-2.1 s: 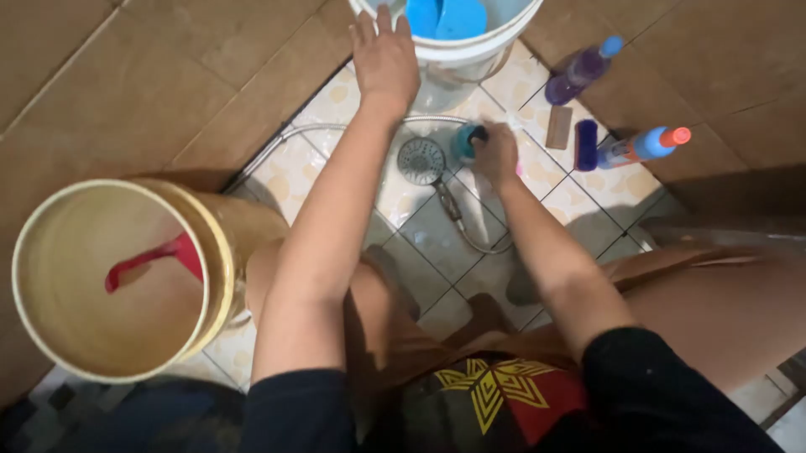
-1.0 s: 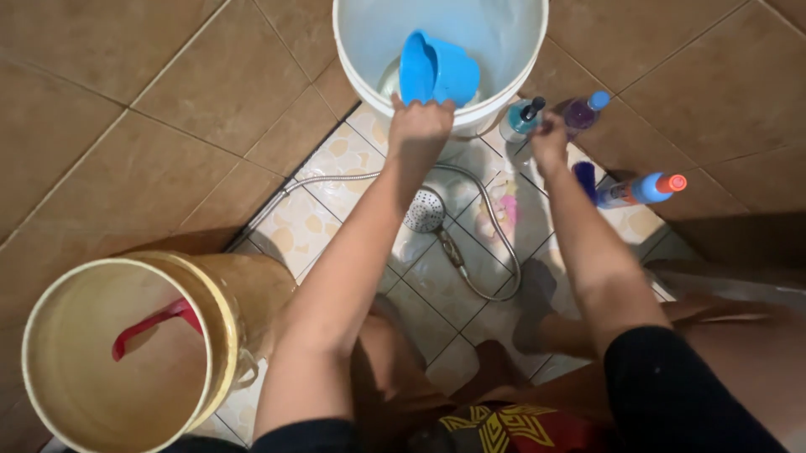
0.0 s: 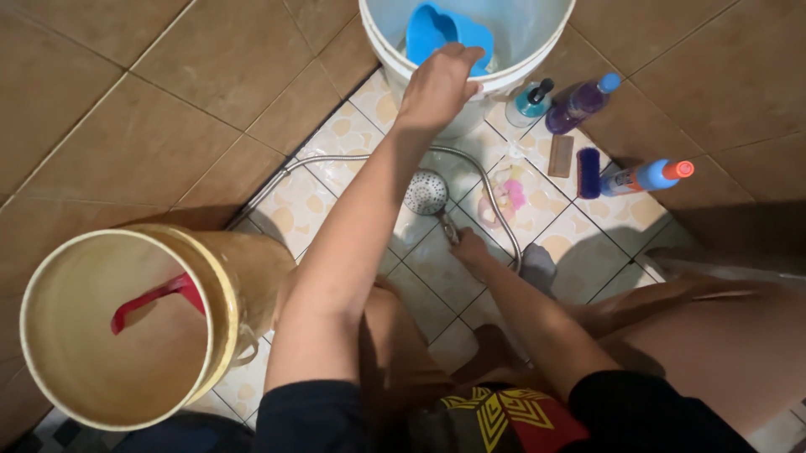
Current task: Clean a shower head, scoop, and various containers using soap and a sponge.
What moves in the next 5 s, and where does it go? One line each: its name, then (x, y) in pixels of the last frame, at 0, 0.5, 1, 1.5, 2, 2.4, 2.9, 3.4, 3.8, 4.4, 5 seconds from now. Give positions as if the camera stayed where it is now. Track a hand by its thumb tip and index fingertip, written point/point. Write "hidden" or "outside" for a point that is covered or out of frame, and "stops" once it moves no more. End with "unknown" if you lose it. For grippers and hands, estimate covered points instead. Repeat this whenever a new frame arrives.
chrome shower head with hose: (424, 193) (448, 158) (520, 158) (540, 131) (549, 91) (547, 99) (554, 100) (549, 111) (547, 123) (554, 142) (508, 157)
bottle of purple liquid: (577, 106) (577, 106) (577, 106) (577, 106) (577, 106) (577, 106) (577, 106) (583, 118) (566, 181) (562, 192) (557, 180)
small blue bottle cap: (608, 83) (608, 83) (608, 83) (608, 83) (608, 83) (608, 83) (608, 83) (612, 110) (596, 171) (592, 185) (583, 171)
left hand: (477, 87)/(483, 51) (445, 103)/(450, 98) (507, 179)/(486, 140) (526, 142)/(511, 117) (518, 98)/(522, 106) (520, 110)/(521, 109) (527, 108)/(527, 120) (526, 112)/(521, 131) (524, 122)/(524, 128) (531, 140)/(532, 142) (500, 163)/(487, 170)
right hand: (447, 247)/(459, 232) (449, 220)/(449, 220) (469, 230)/(473, 229) (531, 206)/(510, 205) (647, 180)/(674, 188) (653, 172)/(684, 184) (611, 119)/(644, 108) (611, 122)/(618, 98) (593, 180)/(605, 160) (586, 186)/(607, 180) (550, 185)/(590, 161)

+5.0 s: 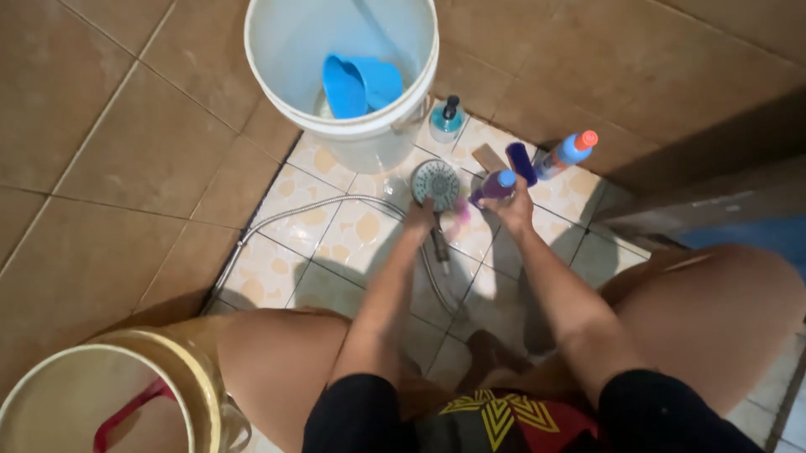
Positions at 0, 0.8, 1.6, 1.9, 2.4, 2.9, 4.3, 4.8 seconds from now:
small blue bottle cap: (505, 179) (500, 188) (476, 161) (462, 157) (453, 180) (394, 160) (367, 178) (371, 176)
left hand: (431, 192)/(425, 201) (430, 205)/(424, 201) (481, 170)/(484, 150) (469, 164)/(463, 145) (457, 189)/(457, 158) (405, 159)/(390, 153) (375, 190)/(361, 171) (377, 187)/(362, 169)
right hand: (479, 200)/(506, 169) (473, 202)/(497, 182) (474, 210)/(479, 161) (471, 209)/(476, 160) (467, 217)/(466, 165) (471, 228)/(466, 179) (476, 221)/(465, 178) (476, 219)/(464, 176)

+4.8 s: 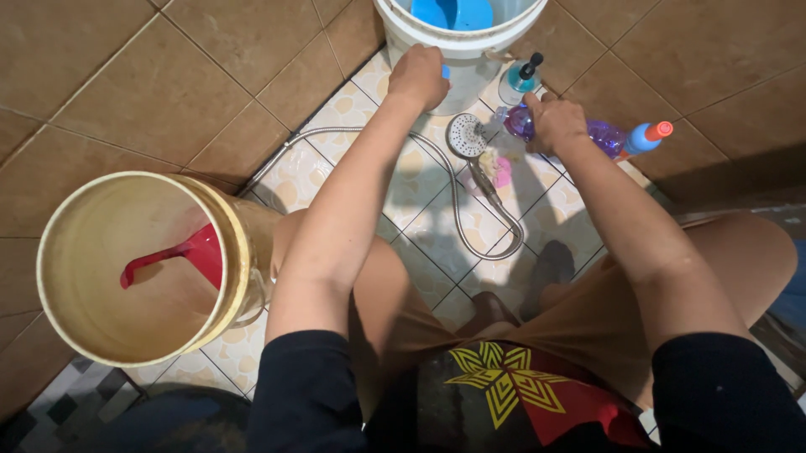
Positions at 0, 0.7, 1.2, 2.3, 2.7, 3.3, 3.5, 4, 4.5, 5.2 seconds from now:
bottle of purple liquid: (557, 128) (555, 113) (564, 127) (540, 110) (553, 99) (549, 110) (546, 117) (566, 151) (581, 160) (581, 160)
small blue bottle cap: (445, 72) (450, 67) (455, 67) (522, 47) (537, 59) (557, 52) (556, 63) (580, 129) (605, 150) (605, 150)
left hand: (448, 84)/(438, 63) (452, 80)/(443, 58) (455, 79)/(446, 58) (531, 59)/(524, 37) (545, 69)/(542, 43) (566, 66)/(570, 37) (561, 75)/(569, 50) (498, 95)/(523, 62) (482, 69)/(492, 58) (411, 64)/(410, 61)
right hand: (529, 151)/(530, 105) (525, 131)/(534, 81) (535, 145)/(543, 98) (522, 116)/(553, 69) (537, 109)/(564, 61) (536, 110)/(564, 62) (539, 120)/(558, 67) (552, 151)/(581, 124) (562, 162)/(597, 175) (460, 37)/(476, 33)

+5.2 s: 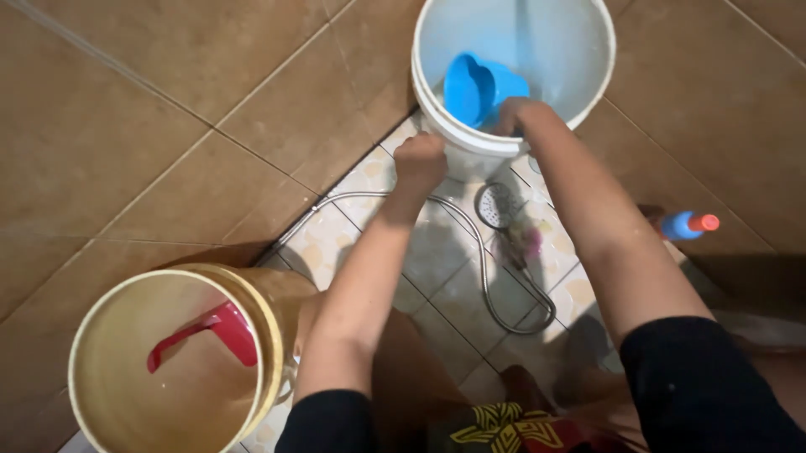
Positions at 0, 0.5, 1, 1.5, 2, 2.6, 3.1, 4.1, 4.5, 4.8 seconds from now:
chrome shower head with hose: (496, 205) (496, 205) (496, 205) (496, 205) (496, 205) (493, 198) (496, 203) (578, 169) (571, 180) (586, 186)
blue heart-shaped scoop: (482, 91) (474, 109) (480, 65) (660, 185) (559, 231) (560, 228) (564, 229) (573, 232) stops
pink and yellow mesh sponge: (526, 240) (526, 240) (526, 240) (526, 240) (526, 240) (526, 240) (526, 240) (517, 223) (560, 226) (540, 241)
left hand: (435, 155)/(434, 152) (427, 144)/(429, 140) (450, 156)/(450, 153) (479, 206)/(479, 201) (515, 256)/(508, 237) (507, 242)/(496, 241) (487, 239)/(468, 245) (524, 205)/(525, 218) (534, 212)/(540, 208) (544, 225)/(551, 212)
right hand: (487, 129)/(503, 124) (501, 124)/(499, 114) (571, 91)/(573, 87) (744, 307)/(733, 283) (572, 314)/(577, 298) (557, 303)/(555, 294) (555, 302)/(558, 289) (534, 210)/(525, 208) (562, 223)/(580, 212) (541, 252)/(546, 245)

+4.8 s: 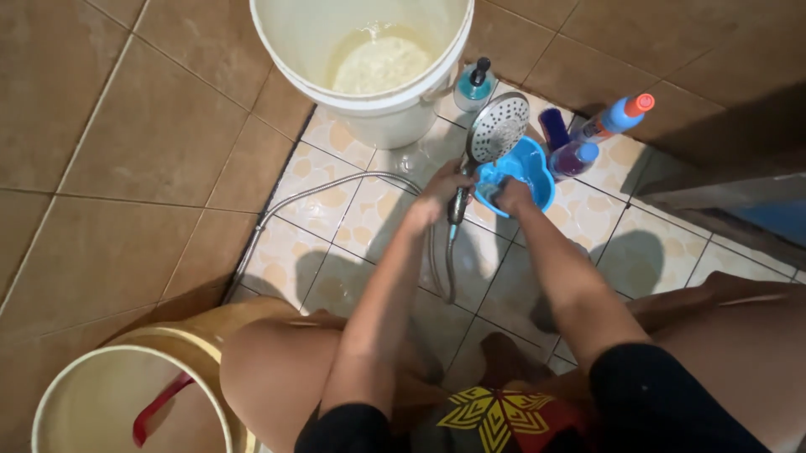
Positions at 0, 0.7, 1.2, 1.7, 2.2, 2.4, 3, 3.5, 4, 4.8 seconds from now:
chrome shower head with hose: (499, 127) (480, 140) (469, 135) (469, 137) (481, 121) (490, 119) (467, 120) (468, 119) (462, 114) (474, 79)
pink and yellow mesh sponge: (495, 189) (496, 103) (479, 98) (452, 104) (456, 125) (515, 74) (486, 193) (437, 224) stops
wooden scrub brush: (511, 127) (511, 127) (511, 127) (511, 127) (511, 127) (511, 127) (511, 127) (511, 127) (514, 112) (495, 44)
left hand: (473, 181)/(477, 165) (468, 167)/(472, 168) (463, 165)/(464, 158) (463, 165)/(469, 162) (459, 156)/(465, 163) (470, 149)/(474, 161) (451, 154)/(449, 163) (451, 151)/(456, 154) (446, 146)/(455, 150) (462, 117)/(469, 119)
right hand: (495, 201)/(500, 191) (487, 103)/(488, 101) (475, 98)/(481, 78) (465, 108)/(460, 99) (463, 125)/(459, 115) (511, 68)/(512, 59) (476, 186)/(479, 185) (531, 108)/(541, 109) (522, 127)/(545, 115) (495, 67)/(508, 18)

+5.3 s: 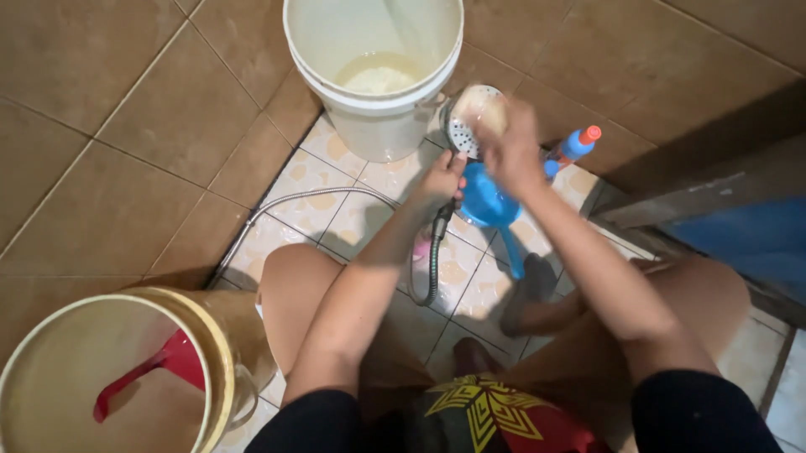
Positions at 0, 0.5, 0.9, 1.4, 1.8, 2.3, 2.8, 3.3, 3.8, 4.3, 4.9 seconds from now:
chrome shower head with hose: (477, 121) (489, 122) (495, 82) (501, 77) (501, 76) (512, 69) (509, 73) (509, 76) (507, 67) (494, 61) (495, 66)
wooden scrub brush: (486, 115) (527, 111) (541, 53) (539, 17) (529, 6) (526, 23) (508, 56) (553, 18) (566, 23) (517, 66) (518, 59)
left hand: (464, 151)/(468, 160) (474, 149)/(474, 159) (481, 126)/(471, 140) (486, 120)/(482, 123) (489, 116)/(484, 116) (487, 115)/(485, 110) (483, 123)/(480, 119) (491, 120)/(484, 120) (489, 115)/(481, 125) (476, 117)/(472, 124) (479, 116)/(469, 128)
right hand: (482, 136)/(471, 114) (512, 126)/(512, 86) (517, 88)/(532, 41) (518, 72)/(526, 27) (515, 77)/(513, 32) (509, 84)/(506, 53) (500, 115)/(493, 81) (532, 74)/(544, 29) (551, 58)/(569, 13) (499, 114)/(501, 72) (498, 108)/(504, 72)

